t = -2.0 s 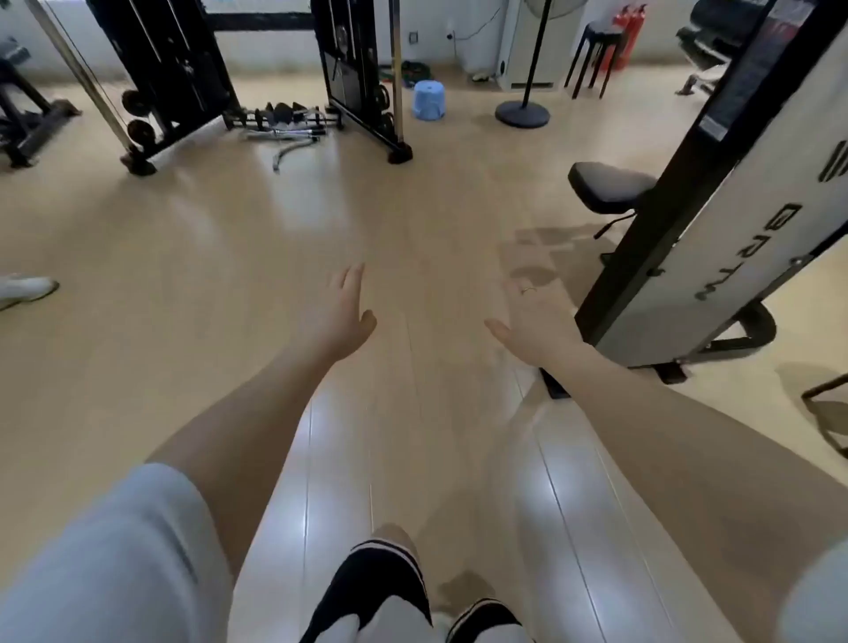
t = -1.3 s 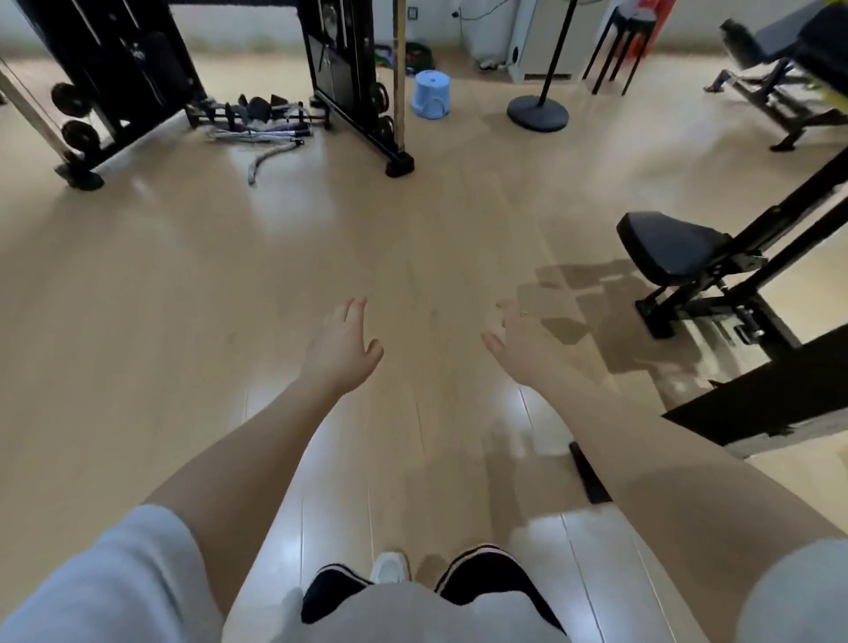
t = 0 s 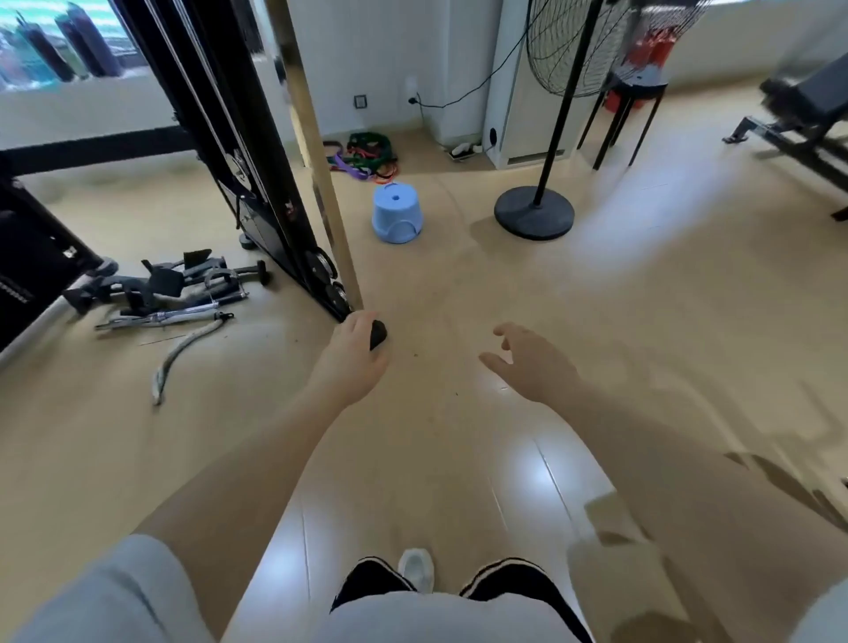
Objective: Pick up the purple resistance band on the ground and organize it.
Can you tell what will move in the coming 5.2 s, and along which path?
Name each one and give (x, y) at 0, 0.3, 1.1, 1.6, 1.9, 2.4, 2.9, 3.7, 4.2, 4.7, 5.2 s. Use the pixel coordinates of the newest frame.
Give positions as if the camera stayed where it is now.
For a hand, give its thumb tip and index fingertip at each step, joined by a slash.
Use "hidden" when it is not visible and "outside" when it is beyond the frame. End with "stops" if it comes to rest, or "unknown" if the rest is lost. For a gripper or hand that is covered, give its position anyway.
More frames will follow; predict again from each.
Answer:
purple resistance band: (347, 166) (347, 166) (347, 166) (347, 166) (347, 166) (347, 166) (347, 166) (343, 165) (319, 160) (318, 149) (317, 136)
left hand: (380, 346)/(373, 306) (451, 225)/(445, 195) (400, 119)/(387, 110) (393, 58)/(385, 50) (373, 41)/(365, 37) (297, 41)/(287, 40) (259, 51)/(254, 53) (318, 153)/(315, 154) (312, 149)/(315, 151) (310, 136)/(309, 134) (306, 120)/(306, 120)
right hand: (482, 352)/(496, 329) (517, 234)/(529, 222) (448, 104)/(451, 108) (423, 59)/(429, 64) (393, 42)/(396, 48) (323, 44)/(324, 51) (290, 58)/(295, 66) (335, 153)/(339, 155) (317, 150)/(316, 151) (312, 135)/(311, 135) (319, 131)/(316, 131)

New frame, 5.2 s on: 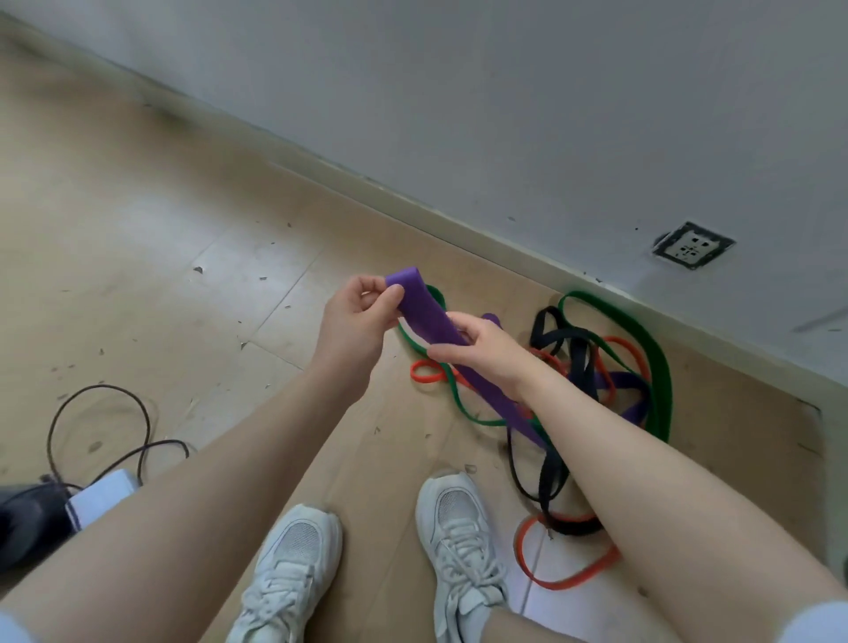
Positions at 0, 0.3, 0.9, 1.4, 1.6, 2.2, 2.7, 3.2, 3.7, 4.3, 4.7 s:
purple resistance band: (431, 318) (392, 281) (491, 159) (469, 276) (433, 315) (500, 298) (455, 274) (441, 294) (475, 297) (410, 308) (381, 312)
thin orange resistance band: (550, 530) (550, 530) (550, 530) (550, 530) (550, 530) (550, 530) (550, 530) (550, 530) (550, 530) (550, 530) (434, 483)
black resistance band: (563, 444) (563, 444) (563, 444) (563, 444) (563, 444) (563, 444) (563, 444) (563, 444) (563, 444) (563, 444) (417, 454)
left hand: (397, 287)/(396, 290) (319, 231)/(347, 236) (551, 268)/(460, 199) (483, 227)/(493, 246) (431, 223)/(452, 243) (521, 348)/(498, 279) (469, 309)/(500, 294) (398, 205)/(436, 207) (501, 425)/(502, 364) (383, 291)/(426, 305) (343, 272)/(382, 272)
right hand: (426, 349)/(422, 327) (411, 327)/(410, 333) (508, 162)/(495, 140) (585, 155)/(525, 192) (447, 418)/(445, 328) (525, 240)/(495, 279) (616, 185)/(523, 241) (440, 386)/(431, 362) (506, 146)/(508, 192) (501, 278)/(486, 251) (426, 419)/(424, 355)

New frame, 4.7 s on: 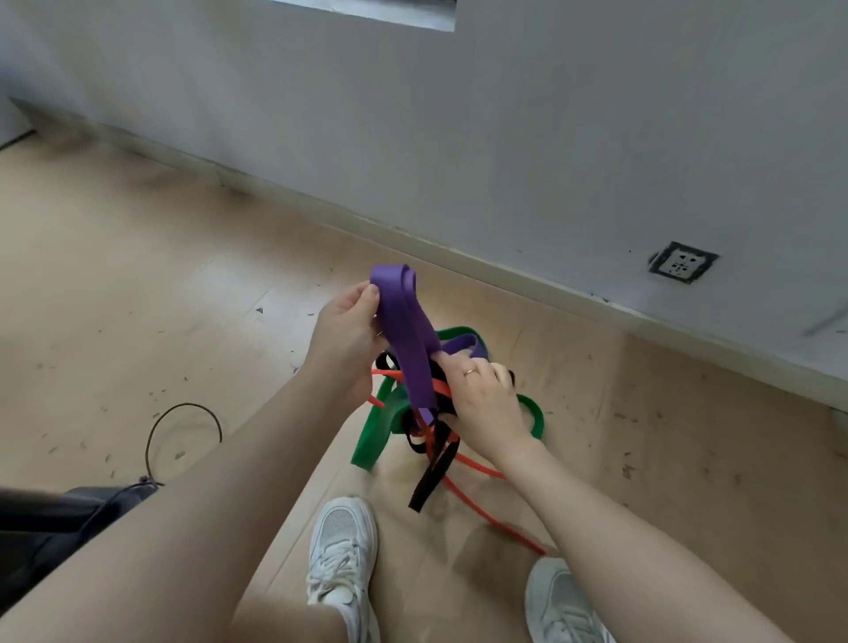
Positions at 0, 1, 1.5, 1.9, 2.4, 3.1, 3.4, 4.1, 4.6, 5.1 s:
purple resistance band: (403, 325) (411, 360) (413, 338) (385, 342) (391, 363) (441, 365) (396, 356) (456, 290) (412, 328) (391, 366)
green resistance band: (384, 418) (384, 418) (448, 460) (420, 426) (463, 402) (539, 405) (608, 352) (513, 446) (513, 458) (514, 424)
thin orange resistance band: (450, 464) (556, 359) (452, 483) (452, 483) (473, 493) (506, 449) (554, 338) (490, 459) (486, 470) (471, 396)
black resistance band: (437, 444) (629, 386) (581, 474) (581, 474) (541, 505) (512, 550) (491, 516) (463, 509) stops
left hand: (371, 289)/(398, 287) (410, 320)/(390, 311) (421, 302)/(402, 281) (387, 301)/(383, 287) (387, 331)/(366, 308) (440, 329)/(423, 307) (374, 348)/(362, 322) (448, 242)/(439, 216) (400, 282)/(385, 260) (379, 339)/(375, 308)
right hand: (441, 410)/(438, 357) (712, 288)/(709, 255) (446, 402)/(429, 385) (408, 417)/(410, 379) (474, 397)/(467, 372) (550, 423)/(537, 375) (693, 282)/(714, 209) (450, 377)/(461, 337) (458, 420)/(464, 422) (495, 323)/(484, 316)

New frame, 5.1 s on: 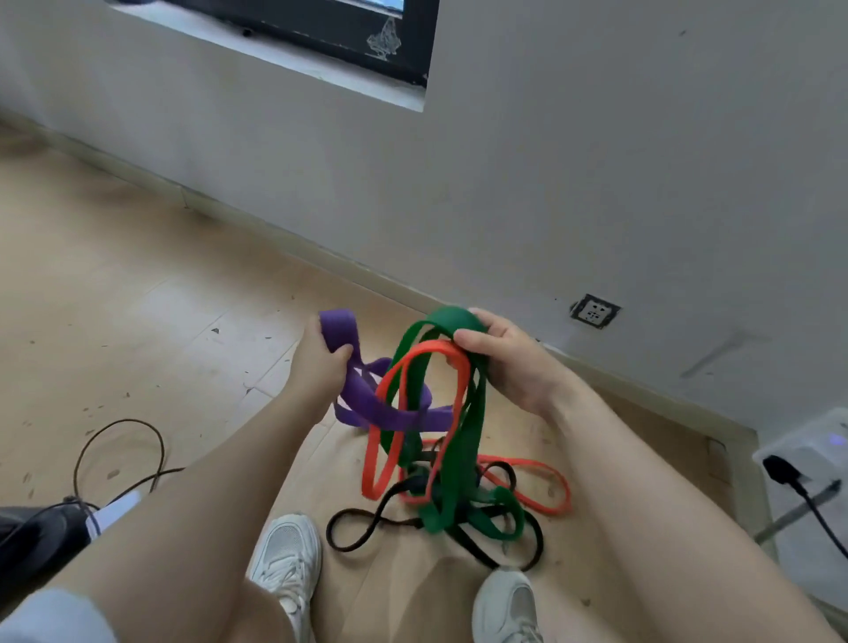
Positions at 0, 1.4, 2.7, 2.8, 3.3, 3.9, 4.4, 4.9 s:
purple resistance band: (355, 378) (355, 323) (409, 379) (402, 381) (447, 324) (476, 309) (469, 303) (444, 221)
green resistance band: (457, 411) (430, 464) (520, 509) stops
thin orange resistance band: (424, 398) (403, 434) (456, 492) stops
left hand: (347, 354)/(345, 327) (346, 288)/(341, 273) (397, 342)/(421, 344) (386, 354)/(412, 344) (427, 357)/(421, 304) (463, 285)/(491, 270) (460, 307)/(472, 263) (404, 271)/(403, 232)
right hand: (446, 339)/(438, 334) (399, 423)/(410, 407) (423, 349)/(413, 339) (421, 352)/(405, 347) (475, 339)/(461, 318) (549, 248)/(546, 221) (524, 202)/(508, 209) (578, 232)/(565, 215)

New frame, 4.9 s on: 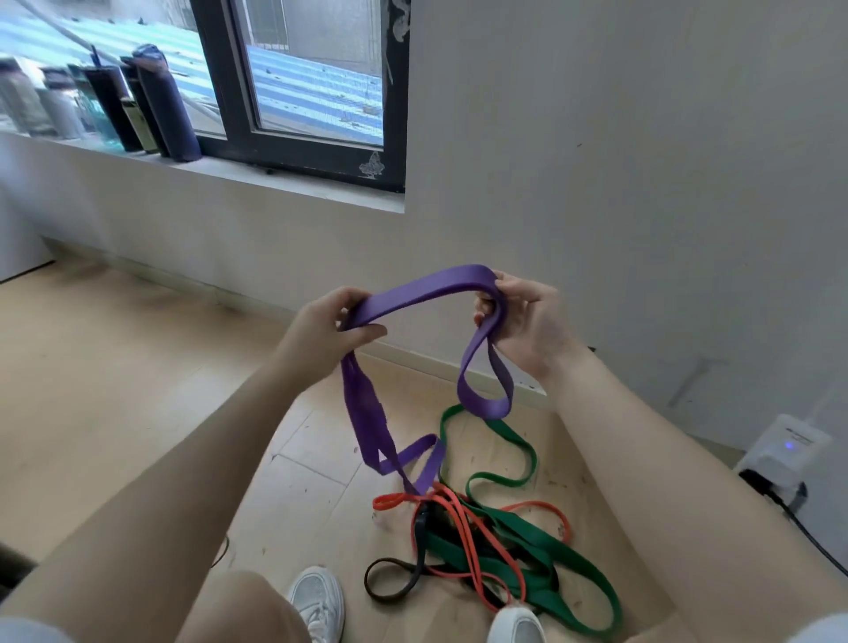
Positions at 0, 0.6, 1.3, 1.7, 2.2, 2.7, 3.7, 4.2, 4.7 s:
purple resistance band: (404, 294) (389, 341) (418, 287) (398, 358) (408, 361) (413, 304) (414, 389) (406, 372) (389, 362)
left hand: (382, 329)/(379, 304) (451, 241)/(444, 204) (380, 305)/(379, 282) (438, 278)/(434, 255) (413, 363)/(420, 348) (386, 336)/(402, 336) (418, 343)/(421, 330) (410, 311)/(405, 309) (387, 304)/(379, 302)
right hand: (491, 292)/(480, 282) (424, 254)/(417, 216) (483, 329)/(481, 311) (426, 300)/(415, 279) (434, 290)/(427, 282) (465, 282)/(455, 273) (415, 323)/(403, 297) (440, 389)/(432, 394) (412, 405)/(403, 396)

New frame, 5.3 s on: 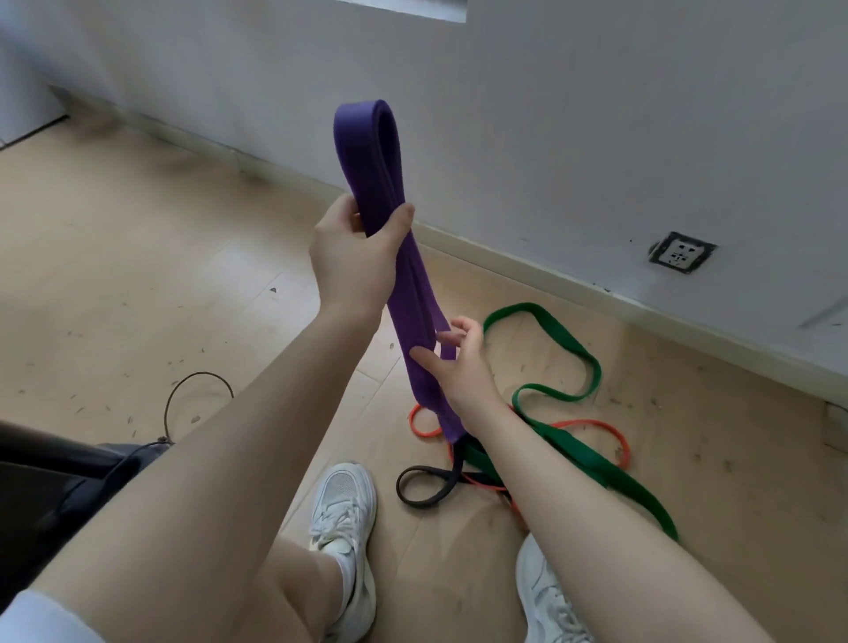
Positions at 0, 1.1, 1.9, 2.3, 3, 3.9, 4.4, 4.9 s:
purple resistance band: (408, 285) (441, 280) (437, 290) (463, 322) (449, 304) (449, 318) (447, 301) (467, 287)
left hand: (408, 200)/(397, 197) (448, 208)/(452, 195) (425, 192)/(429, 201) (471, 349)/(451, 304) (443, 322)/(448, 271) (461, 325)/(454, 283) (459, 320)/(450, 275) (424, 343)/(427, 318)
right hand: (414, 344)/(441, 320) (438, 327)/(427, 302) (436, 308)/(437, 291) (490, 285)/(481, 285) (436, 305)/(457, 263) (492, 303)/(509, 295) (462, 294)/(464, 288) (520, 261)/(519, 270)

